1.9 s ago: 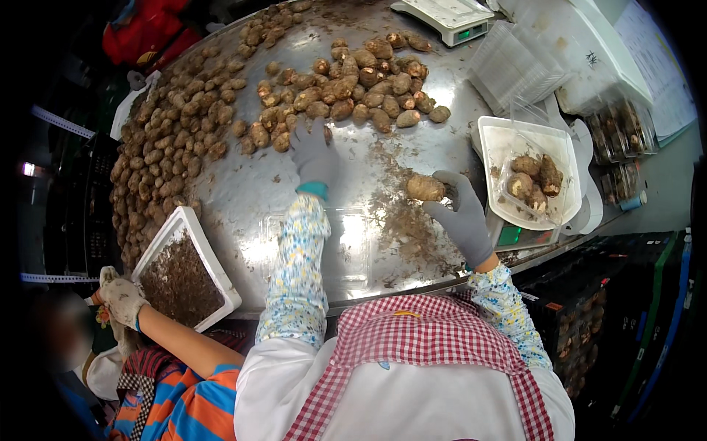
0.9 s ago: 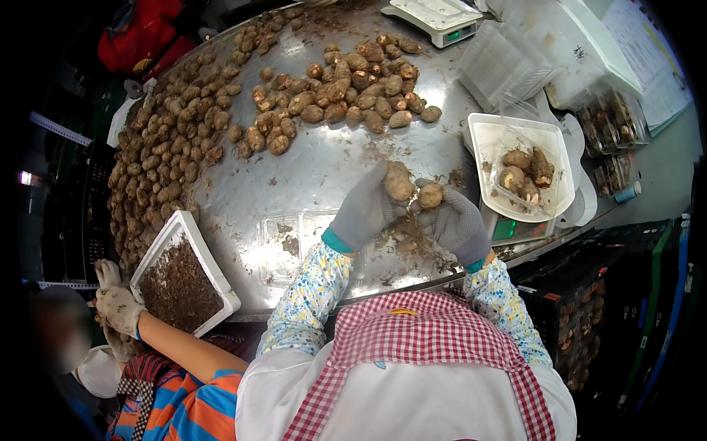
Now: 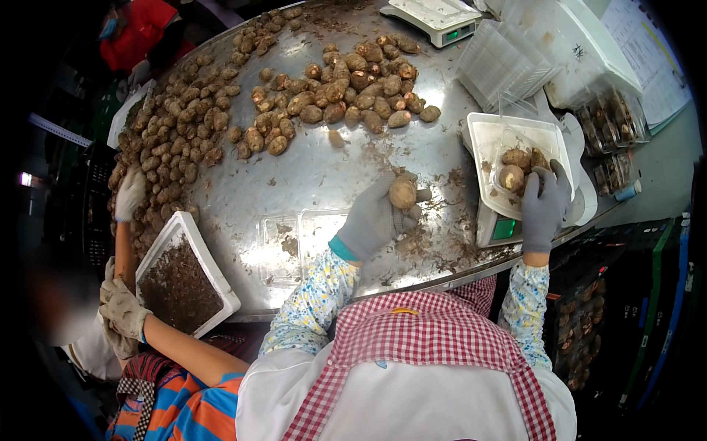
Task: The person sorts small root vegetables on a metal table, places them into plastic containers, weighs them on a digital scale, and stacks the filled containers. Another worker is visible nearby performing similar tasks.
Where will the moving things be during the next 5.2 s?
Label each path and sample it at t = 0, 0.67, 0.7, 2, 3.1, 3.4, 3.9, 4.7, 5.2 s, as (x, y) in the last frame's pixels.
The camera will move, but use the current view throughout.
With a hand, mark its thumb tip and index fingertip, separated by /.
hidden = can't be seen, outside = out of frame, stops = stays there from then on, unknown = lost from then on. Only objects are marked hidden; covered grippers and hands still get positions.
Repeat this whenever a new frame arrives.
large taro with pale cut patches: (403, 193) (406, 194) (406, 195) hidden hidden hidden (319, 230) stops
small oblong brown taro: hidden hidden hidden hidden (411, 187) (430, 193) (429, 209) (435, 218) (422, 224)
small round brown taro: hidden hidden hidden hidden (388, 131) (387, 136) (419, 185) (429, 191) (409, 189)
small tapered brown taro: hidden (367, 135) (367, 135) (367, 135) (388, 153) stops
left hand: (385, 175)/(415, 173) (398, 213)/(395, 170) (400, 215)/(396, 173) (359, 126)/(353, 105) (379, 131)/(387, 113) (381, 146)/(380, 126) (416, 197)/(410, 170) (420, 203)/(420, 179) (402, 197)/(404, 174)
right hand: (537, 173)/(539, 167) (421, 205)/(419, 178) (421, 206)/(419, 178) (378, 239)/(369, 230) (415, 179)/(412, 172) (433, 178)/(421, 180) (427, 173)/(404, 177) (423, 215)/(420, 182) (423, 203)/(410, 180)

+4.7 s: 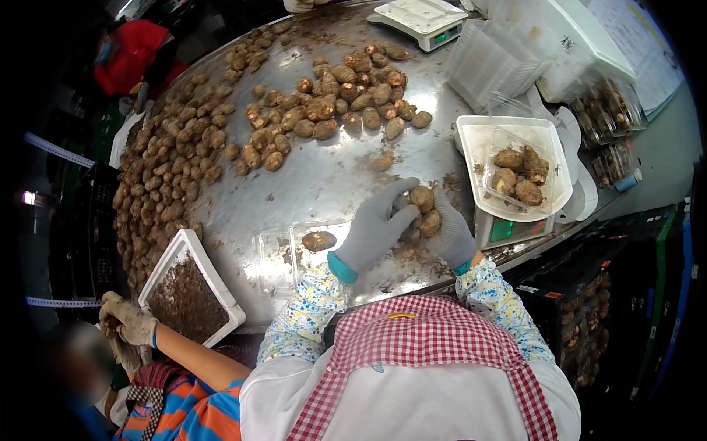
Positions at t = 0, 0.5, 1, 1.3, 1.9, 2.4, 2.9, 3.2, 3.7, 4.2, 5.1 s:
small oblong brown taro: (430, 224) (416, 232) (407, 232) (432, 234) (439, 248) (438, 256) (451, 265) (453, 264) (453, 263) (454, 259) (456, 258)
small round brown taro: (421, 198) (401, 196) (373, 188) (294, 170) (281, 192) (277, 190) (279, 190) (275, 192) (260, 190) (262, 192) (266, 196)
left hand: (411, 211)/(410, 188) (393, 207)/(394, 184) (374, 195)/(373, 176) (302, 175)/(291, 158) (288, 197)/(282, 191) (272, 188)/(273, 185) (272, 187)/(274, 185) (270, 187)/(275, 190) (253, 185)/(258, 182) (213, 187)/(196, 184) (149, 227)/(153, 233)
right hand: (418, 222)/(414, 189) (415, 211)/(401, 189) (405, 212)/(398, 201) (438, 209)/(421, 214) (442, 229)/(432, 232) (440, 235)/(431, 239) (450, 251)/(441, 249) (455, 243)/(444, 247) (457, 247)/(446, 248) (441, 267)/(439, 257) (466, 239)/(453, 240)

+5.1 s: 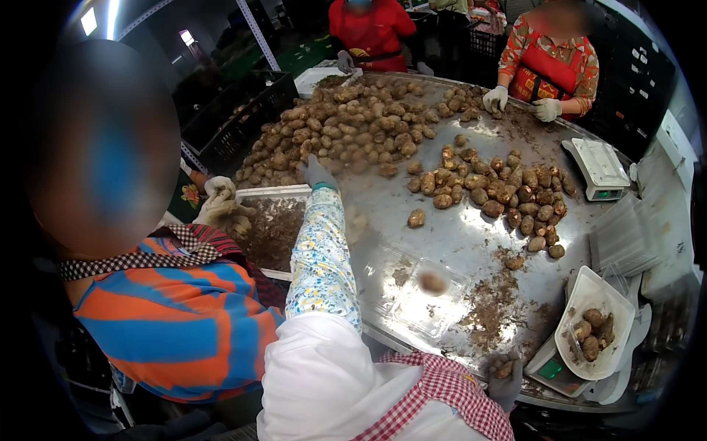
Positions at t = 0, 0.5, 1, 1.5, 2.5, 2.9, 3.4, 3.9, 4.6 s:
small oblong brown taro: (504, 369) (505, 370) (504, 370) (504, 370) (504, 370) (504, 367) (504, 367) (503, 370) (507, 329)
left hand: (308, 155)/(303, 162) (306, 162)/(301, 168) (325, 151)/(317, 159) (340, 160)/(327, 158) (348, 169)/(349, 171) (388, 196)/(387, 198) (348, 121)/(352, 121) (440, 207)/(437, 191) (494, 270)/(498, 261)
right hand: (521, 361)/(513, 354) (522, 363)/(516, 356) (520, 363)/(510, 356) (519, 363)/(509, 355) (505, 365)/(509, 355) (520, 361)/(509, 352) (520, 358)/(510, 350) (500, 364)/(503, 360) (513, 310)/(510, 301)

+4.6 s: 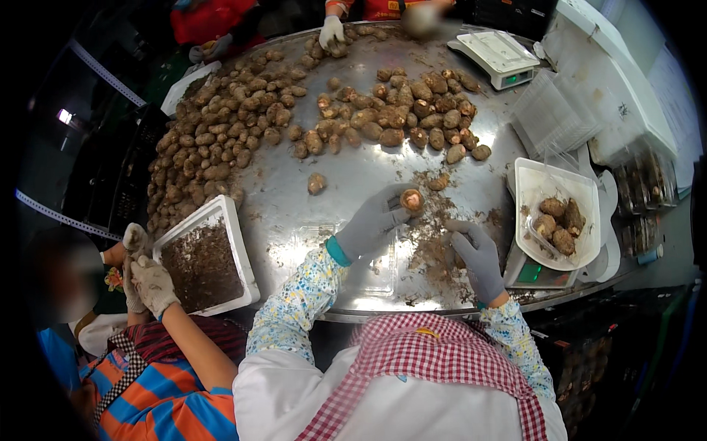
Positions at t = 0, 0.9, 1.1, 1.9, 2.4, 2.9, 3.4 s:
small oblong brown taro: (460, 259) (448, 274) (449, 277) (444, 271) (444, 285) hidden hidden
small round brown taro: (317, 184) (317, 184) (317, 184) (412, 217) (426, 230) (438, 244) hidden
small taro with pink cut tip: (411, 201) (441, 250) (442, 253) (442, 247) (441, 266) hidden hidden
left hand: (413, 207)/(417, 192) (438, 266)/(443, 237) (413, 238)/(412, 210) (410, 236)/(413, 195) (437, 276)/(448, 248) (443, 258)/(446, 224) (407, 240)/(418, 232)
right hand: (456, 238)/(449, 228) (447, 255)/(440, 237) (454, 245)/(434, 241) (450, 240)/(439, 230) (452, 258)/(431, 241) (544, 216)/(569, 186) (621, 237)/(616, 228)

